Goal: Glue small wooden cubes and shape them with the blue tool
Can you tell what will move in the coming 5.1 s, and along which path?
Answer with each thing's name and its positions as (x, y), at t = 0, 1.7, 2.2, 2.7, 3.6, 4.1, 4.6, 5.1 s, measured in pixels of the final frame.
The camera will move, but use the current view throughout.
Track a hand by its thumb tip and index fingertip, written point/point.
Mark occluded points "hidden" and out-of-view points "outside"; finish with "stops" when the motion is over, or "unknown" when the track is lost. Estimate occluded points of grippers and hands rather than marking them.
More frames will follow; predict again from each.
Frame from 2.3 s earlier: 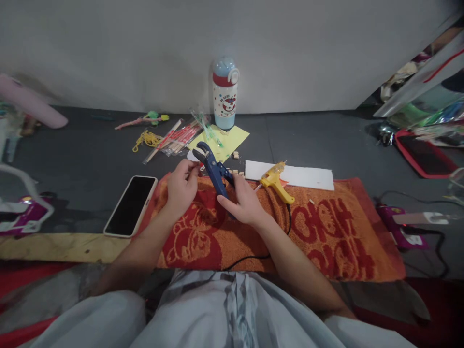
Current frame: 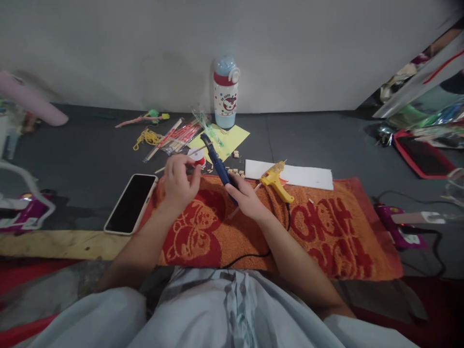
blue cutting pliers: (218, 166) (210, 165) (212, 166) (226, 169) (215, 174) (212, 177) stops
thin wooden stick: (181, 159) (171, 155) (195, 164) (196, 163) (193, 158) (188, 157) stops
left hand: (200, 167)/(197, 163) (189, 159)/(190, 148) (194, 165)/(199, 165) (195, 164)/(199, 166) (191, 161)/(195, 162) (187, 166)/(194, 167) stops
right hand: (224, 184)/(221, 175) (216, 188)/(213, 178) (217, 189)/(218, 174) (233, 172)/(222, 178) (216, 187)/(216, 187) (217, 193)/(213, 181) (218, 191)/(214, 186) (218, 191)/(215, 188)

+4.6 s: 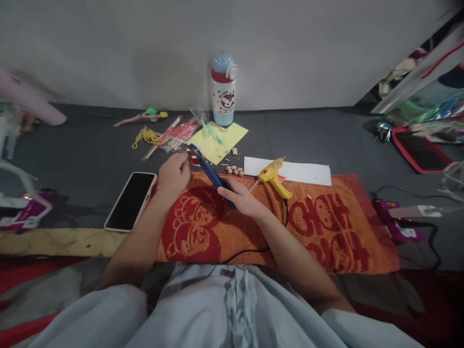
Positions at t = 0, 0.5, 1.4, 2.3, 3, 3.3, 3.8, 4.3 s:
blue cutting pliers: (210, 173) (210, 173) (212, 161) hidden (209, 172) stops
thin wooden stick: (187, 153) (187, 153) (175, 152) (177, 156) (183, 161) stops
left hand: (186, 161)/(192, 164) (187, 161)/(192, 164) (222, 176)/(221, 173) (195, 164)/(192, 158) (186, 160)/(192, 159) (186, 163)/(192, 162) (187, 165)/(193, 164) (190, 164)/(194, 160)
right hand: (216, 188)/(213, 183) (217, 188)/(214, 185) (217, 181)/(213, 174) unknown

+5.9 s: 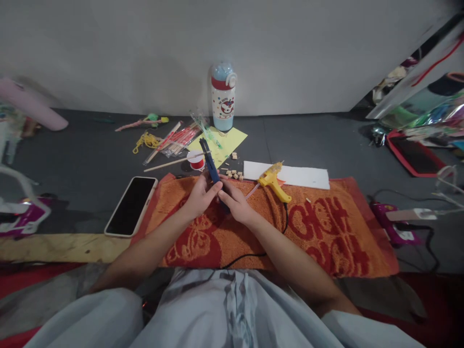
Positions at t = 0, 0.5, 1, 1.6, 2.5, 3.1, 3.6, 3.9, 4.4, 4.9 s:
blue cutting pliers: (212, 169) (212, 169) (212, 170) (213, 170) (214, 173) (213, 175) stops
thin wooden stick: (176, 161) (176, 160) (174, 162) (175, 162) (181, 161) (196, 167) (193, 167) (190, 166) stops
left hand: (222, 182)/(219, 173) (221, 181)/(219, 172) (221, 181)/(219, 172) (220, 181)/(219, 172) (195, 168)/(192, 158) (191, 171)/(197, 169) (191, 170)/(198, 172) (190, 169)/(195, 175) (187, 168)/(194, 168) (188, 168)/(194, 168)

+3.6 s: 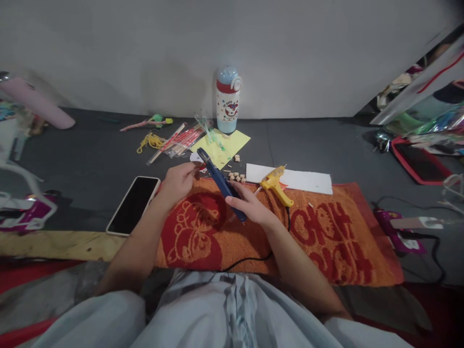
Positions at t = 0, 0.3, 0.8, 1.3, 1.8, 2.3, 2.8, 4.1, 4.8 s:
blue cutting pliers: (218, 180) (218, 181) (216, 178) (216, 178) (215, 179) (216, 179) (221, 167) (216, 169) (216, 177)
thin wooden stick: (196, 168) (193, 167) (192, 165) (192, 165) (188, 170) (188, 170) (186, 158) (178, 158) (195, 164)
left hand: (194, 171)/(201, 173) (193, 170)/(198, 176) (190, 169)/(197, 170) (191, 169)/(197, 169) (188, 172)/(193, 178) (189, 172)/(192, 180) (211, 176)/(209, 177) (222, 181)/(222, 176) (190, 171)/(199, 168)
right hand: (224, 198)/(220, 182) (224, 199)/(220, 182) (225, 195)/(220, 183) (225, 194)/(219, 183) (225, 194)/(219, 182) (225, 195)/(220, 182) (226, 186)/(221, 180) (222, 191)/(214, 179) (222, 196)/(221, 182)

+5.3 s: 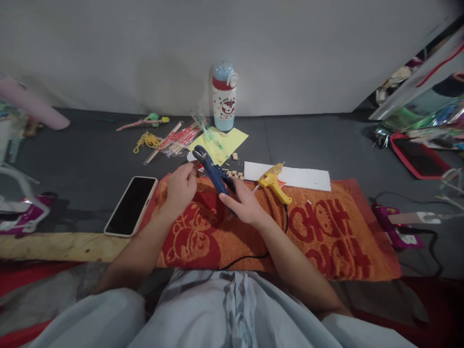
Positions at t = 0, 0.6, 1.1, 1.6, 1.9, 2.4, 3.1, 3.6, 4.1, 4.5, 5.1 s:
thin wooden stick: (196, 167) (193, 169) (193, 169) (189, 170) (188, 169) (188, 167) (186, 170) (186, 170) (177, 158) (177, 159) (173, 156)
left hand: (193, 171)/(199, 172) (197, 168)/(202, 173) (202, 167)/(204, 171) (197, 168)/(197, 179) (193, 168)/(197, 176) (189, 169)/(197, 171) (192, 169)/(196, 177) (193, 168)/(197, 174) (219, 181)/(220, 177) stops
right hand: (219, 194)/(221, 180) (223, 199)/(222, 179) (221, 199)/(222, 177) (226, 202)/(223, 178) (226, 197)/(224, 178) (227, 193)/(223, 180) (226, 192)/(223, 180) (226, 191)/(223, 182) (220, 187)/(214, 178) (215, 189)/(210, 181) (216, 188)/(212, 178)

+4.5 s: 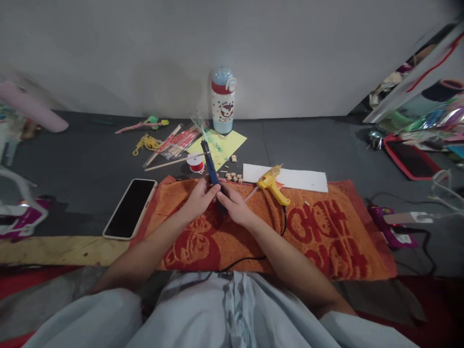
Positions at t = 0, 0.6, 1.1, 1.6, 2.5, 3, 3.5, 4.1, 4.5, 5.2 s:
thin wooden stick: (177, 161) (174, 159) (186, 160) (196, 166) (193, 172) (188, 169) (188, 167) (189, 166) (189, 166) (187, 172)
left hand: (222, 185)/(220, 177) (222, 183)/(221, 176) (191, 170)/(192, 158) (191, 172)/(197, 174) (203, 170)/(203, 170) (197, 168)/(197, 177) (191, 169)/(198, 167) (189, 170)/(196, 162) (189, 169)/(197, 163) (190, 172)/(193, 180)
right hand: (215, 191)/(210, 183) (216, 190)/(212, 180) (223, 190)/(221, 178) (221, 191)/(221, 179) (225, 199)/(222, 179) (223, 203)/(225, 177) (226, 196)/(222, 180) stops

